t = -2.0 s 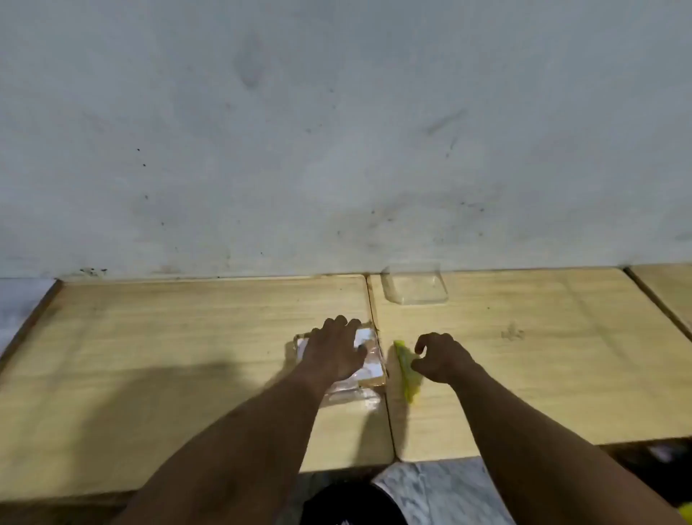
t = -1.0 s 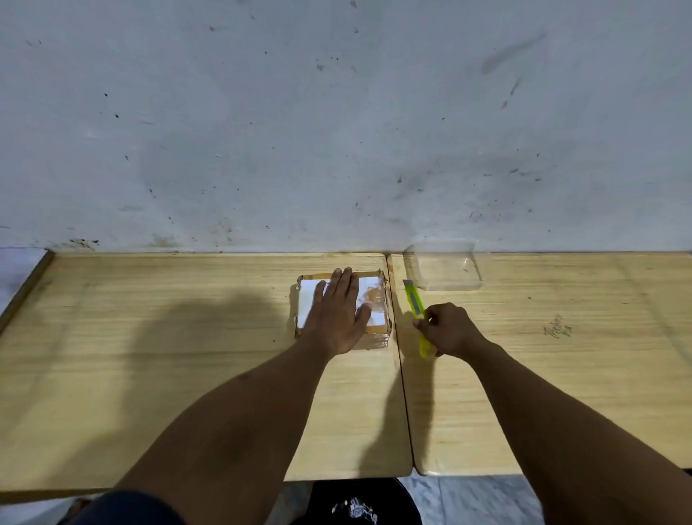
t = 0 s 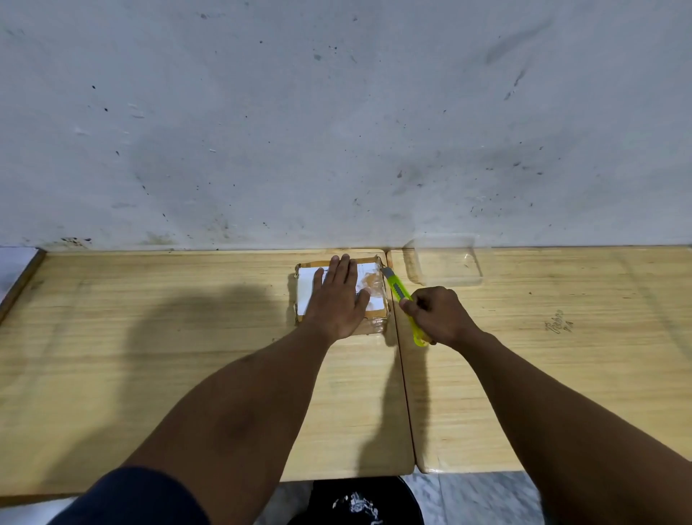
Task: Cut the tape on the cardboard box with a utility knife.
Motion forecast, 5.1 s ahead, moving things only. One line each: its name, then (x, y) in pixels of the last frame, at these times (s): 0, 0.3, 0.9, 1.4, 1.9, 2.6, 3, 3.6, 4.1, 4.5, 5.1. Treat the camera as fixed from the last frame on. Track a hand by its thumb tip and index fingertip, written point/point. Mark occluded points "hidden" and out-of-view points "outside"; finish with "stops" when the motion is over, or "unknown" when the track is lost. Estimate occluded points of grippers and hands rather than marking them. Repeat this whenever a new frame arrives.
taped cardboard box: (342, 296) (342, 296) (341, 293) (342, 296) (344, 294) (357, 288) stops
yellow-green utility knife: (407, 305) (404, 304) (401, 293) (406, 320) (447, 302) (429, 314) (424, 312) (417, 308) (413, 311) (414, 337) (444, 326)
left hand: (363, 287)/(351, 259) (364, 288)/(351, 259) (364, 284)/(351, 258) (365, 287)/(353, 259) (358, 289)/(357, 262) (378, 287)/(358, 263) (374, 290)/(374, 265) (373, 283)/(365, 258) (371, 283)/(361, 258) (371, 282)/(361, 257) (371, 285)/(371, 260)
right hand: (403, 299)/(421, 320) (400, 299)/(413, 317) (393, 295)/(390, 286) (402, 322)/(400, 324) (433, 292)/(429, 294) (426, 310)/(418, 290) (423, 311)/(415, 281) (415, 308)/(404, 277) (412, 305)/(400, 281) (415, 332)/(395, 313) (440, 319)/(425, 301)

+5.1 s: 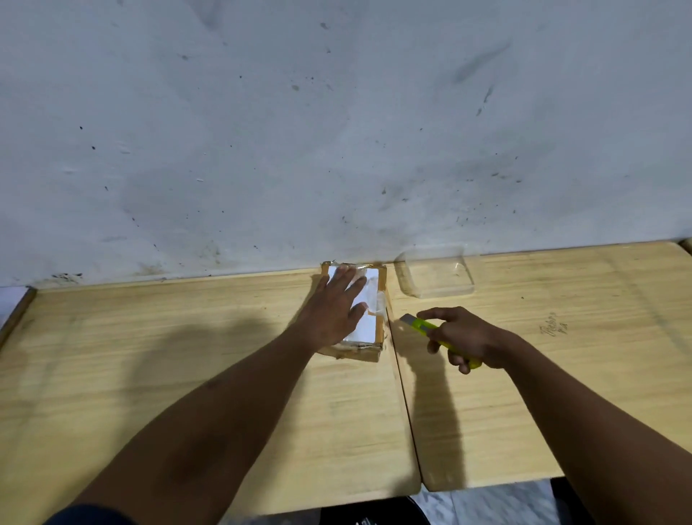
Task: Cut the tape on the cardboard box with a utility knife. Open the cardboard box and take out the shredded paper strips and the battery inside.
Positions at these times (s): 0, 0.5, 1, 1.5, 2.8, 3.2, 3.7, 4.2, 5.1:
taped cardboard box: (353, 310) (343, 306) (344, 316) (352, 318) (352, 317) (352, 318) (353, 318) (353, 318) (358, 324)
yellow-green utility knife: (439, 338) (423, 323) (427, 327) (425, 317) (414, 320) (414, 350) (436, 351) (452, 348) (431, 359)
left hand: (364, 302)/(362, 276) (368, 298)/(353, 274) (360, 315)/(364, 283) (374, 303)/(356, 275) (373, 302)/(353, 276) (373, 301)/(353, 275) (374, 302)/(354, 275) (373, 302)/(354, 275) (387, 364)/(370, 287)
right hand: (434, 331)/(419, 314) (423, 331)/(410, 304) (426, 335)/(411, 301) (423, 322)/(411, 288) (417, 313)/(402, 310) (415, 341)/(402, 344) (427, 335)/(415, 333) (443, 332)/(440, 311) (398, 321)/(400, 298)

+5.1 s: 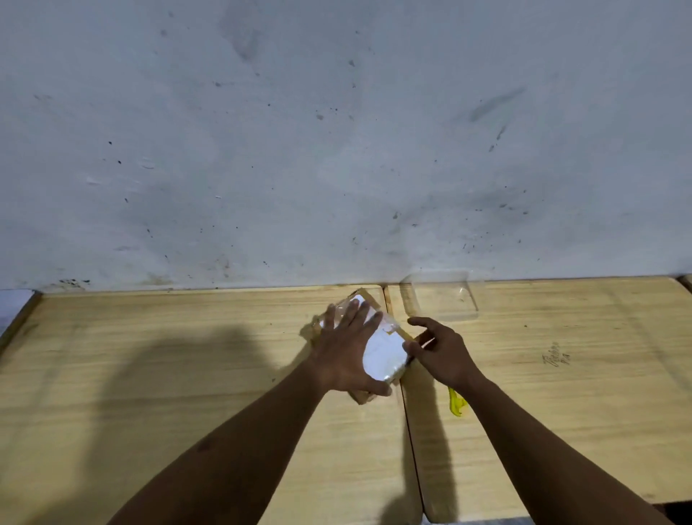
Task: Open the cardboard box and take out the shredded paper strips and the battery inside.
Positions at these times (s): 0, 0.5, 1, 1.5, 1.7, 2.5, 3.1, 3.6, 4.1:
taped cardboard box: (365, 345) (354, 357) (352, 357) (354, 349) (353, 340) (345, 322) (345, 320) stops
bunch of white shredded paper strips: hidden hidden hidden (343, 336) (343, 336) (343, 336) (326, 327) (323, 322) (331, 312)
left hand: (393, 388)/(378, 309) (305, 331)/(312, 352) (310, 341)/(310, 323) (292, 313)/(309, 313) (294, 297)/(312, 301) (298, 288)/(303, 279) (296, 290)/(301, 277) (295, 288)/(301, 275) (291, 284)/(301, 278)
right hand: (405, 345)/(407, 321) (316, 410)/(307, 372) (368, 399)/(381, 325) (378, 309)/(384, 290) (382, 283)/(393, 283) (368, 310)/(380, 270) (343, 344)/(339, 321) (340, 337)/(322, 305) (351, 318)/(330, 291)

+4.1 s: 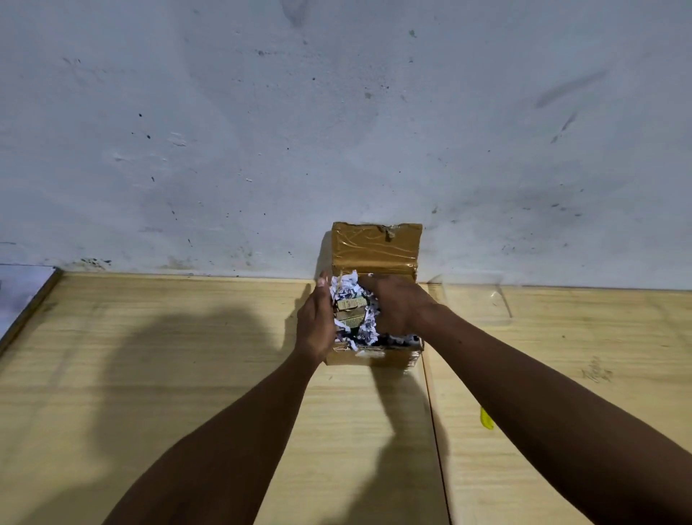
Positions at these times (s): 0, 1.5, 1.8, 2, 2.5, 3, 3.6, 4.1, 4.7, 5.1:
bunch of white shredded paper strips: (363, 311) (384, 456) (397, 478) (402, 482) (396, 475) (379, 472) (370, 466) (371, 455) stops
bundle of slim brown and teal battery packs: (354, 311) (364, 506) (377, 519) stops
left hand: (321, 278)/(329, 271) (323, 434)/(309, 393) (327, 418)/(332, 386) (375, 435)/(378, 404) (354, 421)/(358, 416) (372, 444)/(348, 380) (342, 432)/(342, 384) (343, 421)/(349, 393) (348, 414)/(348, 379) (348, 464)/(336, 397)
right hand: (381, 318)/(359, 287) (394, 486)/(369, 394) (406, 441)/(400, 396) (421, 443)/(415, 427) (435, 439)/(429, 433) (413, 430)/(400, 419) (389, 410)/(375, 398) (421, 407)/(401, 391) (408, 407)/(394, 386) (411, 441)/(412, 409)

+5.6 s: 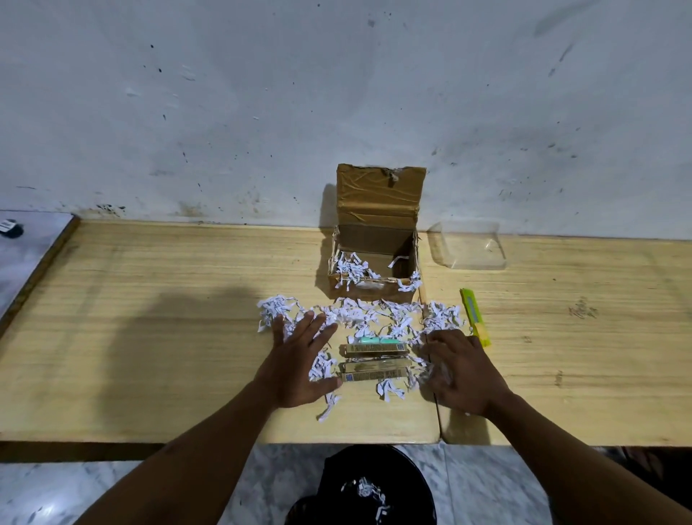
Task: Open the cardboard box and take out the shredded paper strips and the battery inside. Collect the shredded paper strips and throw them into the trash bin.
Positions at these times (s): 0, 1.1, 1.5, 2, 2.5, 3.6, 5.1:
bunch of white shredded paper strips: (365, 323) (365, 332) (365, 332) (365, 332) (365, 332) (365, 332) (385, 333)
bundle of slim brown and teal battery packs: (374, 358) (365, 354) (367, 345) (378, 333) (524, 312) (566, 339) (566, 339)
left hand: (340, 377)/(333, 322) (334, 353)/(323, 322) (336, 351)/(324, 319) (336, 352)/(323, 319) (336, 348)/(323, 318) (338, 347)/(323, 315) (351, 319)/(341, 295)
right hand: (431, 382)/(425, 354) (364, 367)/(369, 343) (366, 358)/(365, 332) (381, 347)/(369, 317) (525, 331)/(528, 301) (488, 308)/(492, 299) (413, 315)/(407, 298)

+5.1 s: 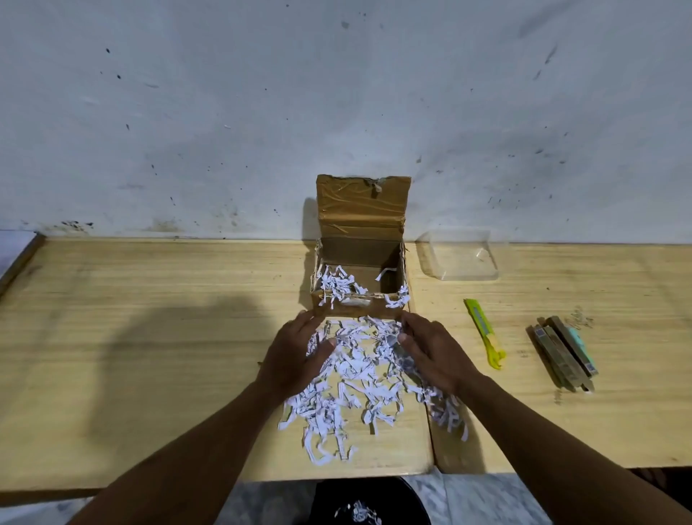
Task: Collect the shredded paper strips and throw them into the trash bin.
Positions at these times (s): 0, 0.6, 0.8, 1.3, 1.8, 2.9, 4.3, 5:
bunch of white shredded paper strips: (358, 379) (346, 375) (339, 382) (362, 400) (359, 389) (355, 358) outside outside
left hand: (335, 340)/(325, 313) (331, 340)/(323, 324) (327, 352)/(319, 321) (345, 444)/(335, 351) (347, 439)/(332, 360) (359, 394)/(357, 329) outside outside
right hand: (402, 333)/(396, 314) (369, 339)/(364, 316) (363, 347)/(356, 329) (427, 397)/(426, 348) (386, 428)/(404, 347) (369, 387)/(370, 342) outside outside

